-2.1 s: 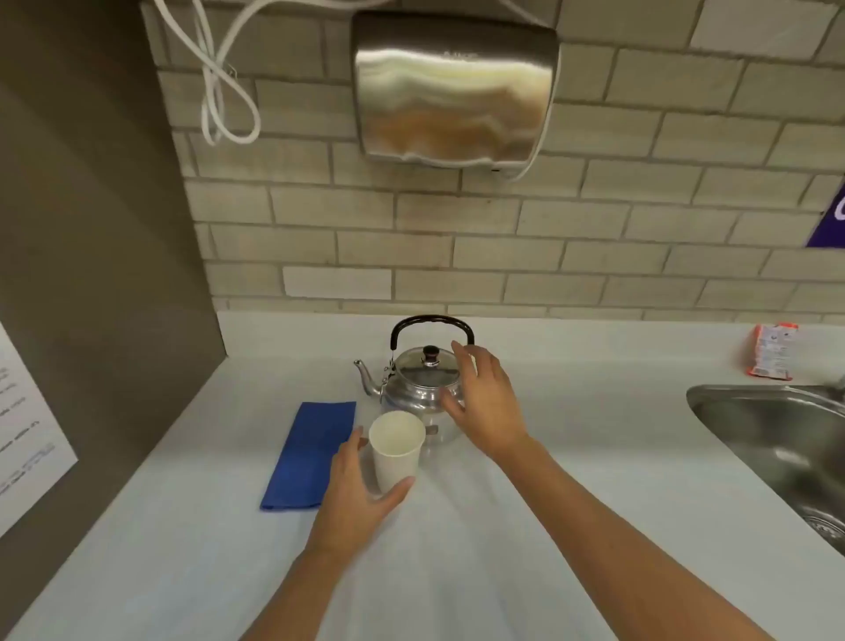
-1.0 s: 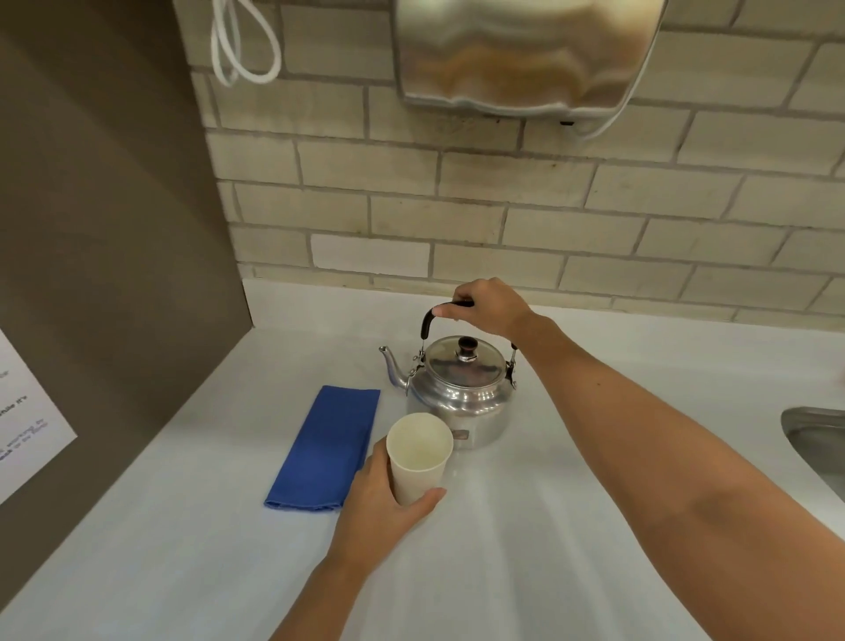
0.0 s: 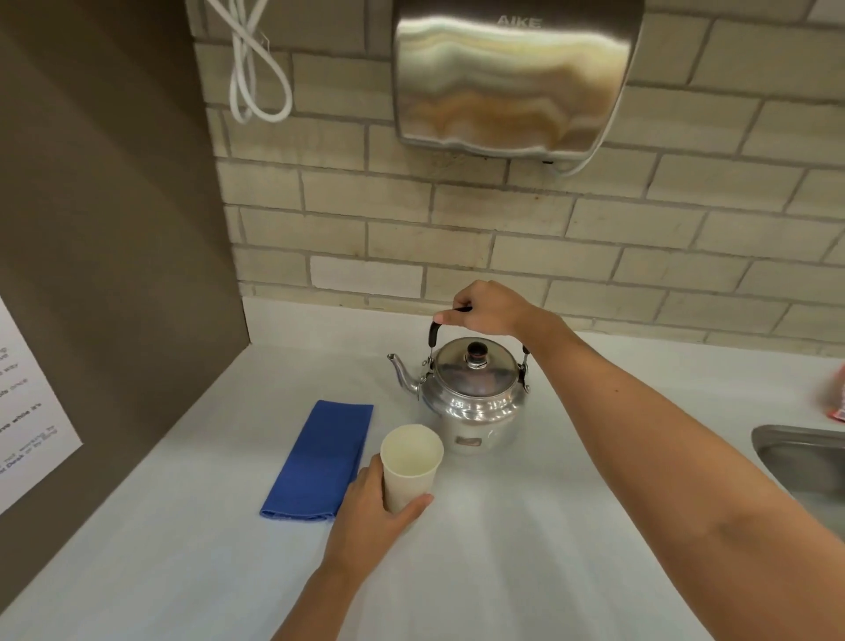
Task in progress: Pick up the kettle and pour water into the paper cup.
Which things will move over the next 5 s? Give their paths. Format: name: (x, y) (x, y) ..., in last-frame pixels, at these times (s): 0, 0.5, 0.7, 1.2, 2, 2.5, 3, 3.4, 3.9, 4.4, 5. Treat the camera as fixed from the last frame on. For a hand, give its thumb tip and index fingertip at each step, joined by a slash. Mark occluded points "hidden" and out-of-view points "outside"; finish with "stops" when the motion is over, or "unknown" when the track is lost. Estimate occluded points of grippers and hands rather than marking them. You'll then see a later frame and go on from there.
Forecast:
silver kettle with black handle: (473, 391) (529, 417) (544, 422) (550, 432) (542, 434) (544, 432) (548, 434) (549, 435) (546, 435) (535, 432) (531, 429)
right hand: (433, 315)/(470, 325) (450, 322)/(498, 321) (451, 329)/(501, 319) (437, 353)/(484, 340) (430, 363)/(473, 347) (427, 361)/(470, 347) (432, 365)/(475, 353) (430, 367)/(473, 355) (429, 367)/(469, 356) (420, 366)/(459, 353) (416, 365)/(456, 352)

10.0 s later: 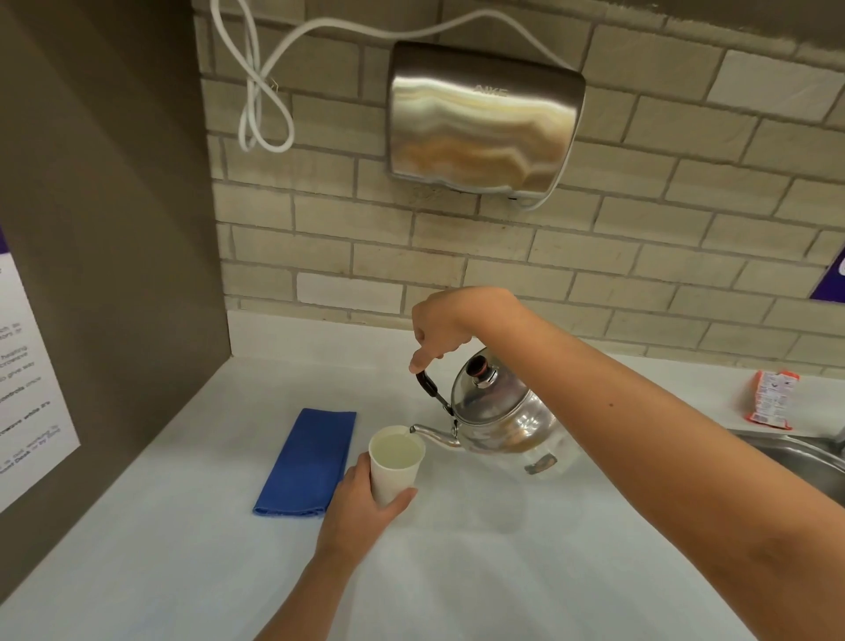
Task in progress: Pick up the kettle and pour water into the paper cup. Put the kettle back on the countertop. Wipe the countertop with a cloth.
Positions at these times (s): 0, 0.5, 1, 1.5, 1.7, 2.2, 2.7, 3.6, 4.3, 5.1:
silver kettle with black handle: (511, 410) (507, 407) (451, 391) (430, 398) (428, 401) stops
folded blue cloth: (306, 463) (306, 463) (306, 463) (306, 463) (306, 463) (306, 463) (306, 463) (312, 460) (295, 489) (266, 532)
left hand: (416, 488)/(382, 450) (416, 489)/(384, 454) (417, 492)/(382, 455) (418, 491)/(383, 452) (418, 492)/(383, 452) (419, 493)/(382, 451) (401, 517)/(368, 461) (349, 454)/(336, 422) (326, 486)/(338, 450) (307, 519)/(305, 476)
right hand: (411, 366)/(443, 351) (443, 329)/(483, 330) (426, 320)/(458, 332) (403, 330)/(426, 346) (401, 333)/(425, 348) (401, 331)/(425, 347) (457, 361)/(467, 341) (439, 556)/(462, 514) stops

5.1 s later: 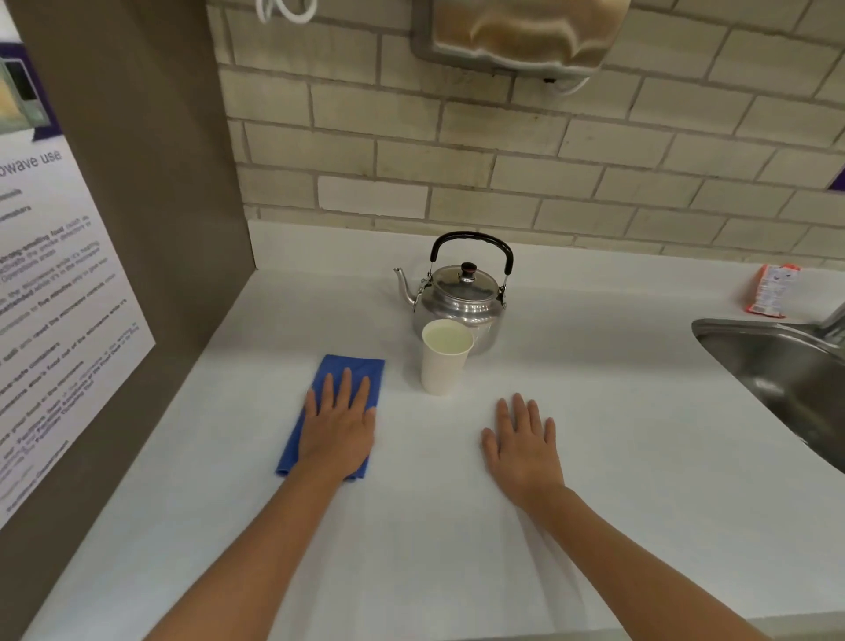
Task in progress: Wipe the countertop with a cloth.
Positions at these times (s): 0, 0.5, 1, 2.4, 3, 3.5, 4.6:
folded blue cloth: (334, 415) (347, 443) (351, 463) (493, 454) (513, 423) (524, 417) (545, 402)
left hand: (370, 402)/(360, 369) (383, 427)/(370, 391) (386, 443)/(369, 405) (377, 410)/(365, 387) stops
right hand: (488, 428)/(502, 397) (487, 429)/(503, 398) (486, 429)/(502, 398) (464, 432)/(471, 398) (486, 409)/(472, 379) (501, 404)/(490, 375) (519, 385)/(507, 362)

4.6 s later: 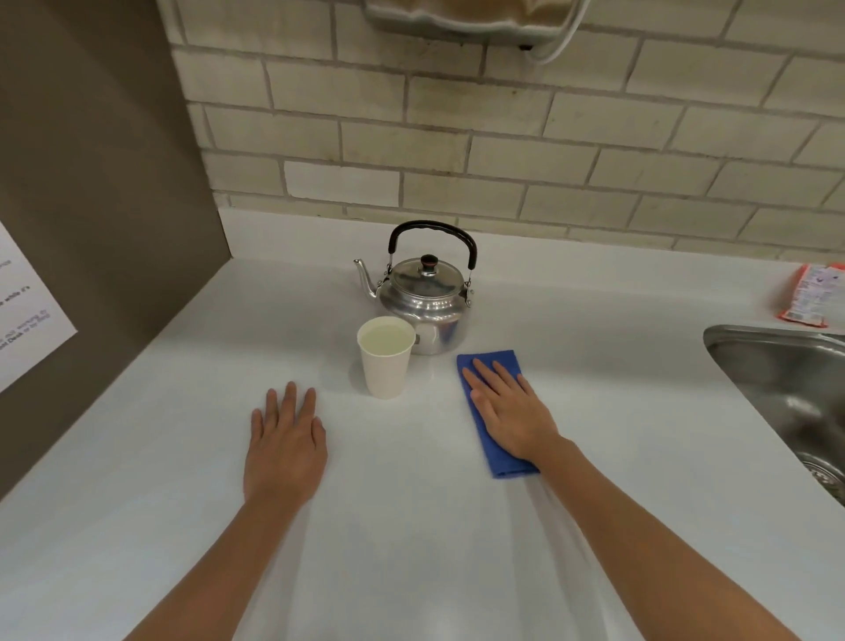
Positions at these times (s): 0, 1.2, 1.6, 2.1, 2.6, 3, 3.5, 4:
folded blue cloth: (502, 412) (499, 462) (411, 490) (389, 485) (376, 491) (294, 441) (275, 419) (276, 423)
left hand: (311, 416)/(305, 381) (309, 422)/(307, 387) (292, 438)/(299, 398) (283, 432)/(295, 399) (404, 461)/(380, 415) (320, 415)/(310, 378) (300, 396)/(292, 364) (300, 399)/(298, 365)
right hand: (475, 392)/(468, 365) (474, 435)/(474, 402) (378, 466)/(387, 422) (355, 455)/(376, 416) (443, 433)/(449, 402) (438, 424)/(436, 392) stops

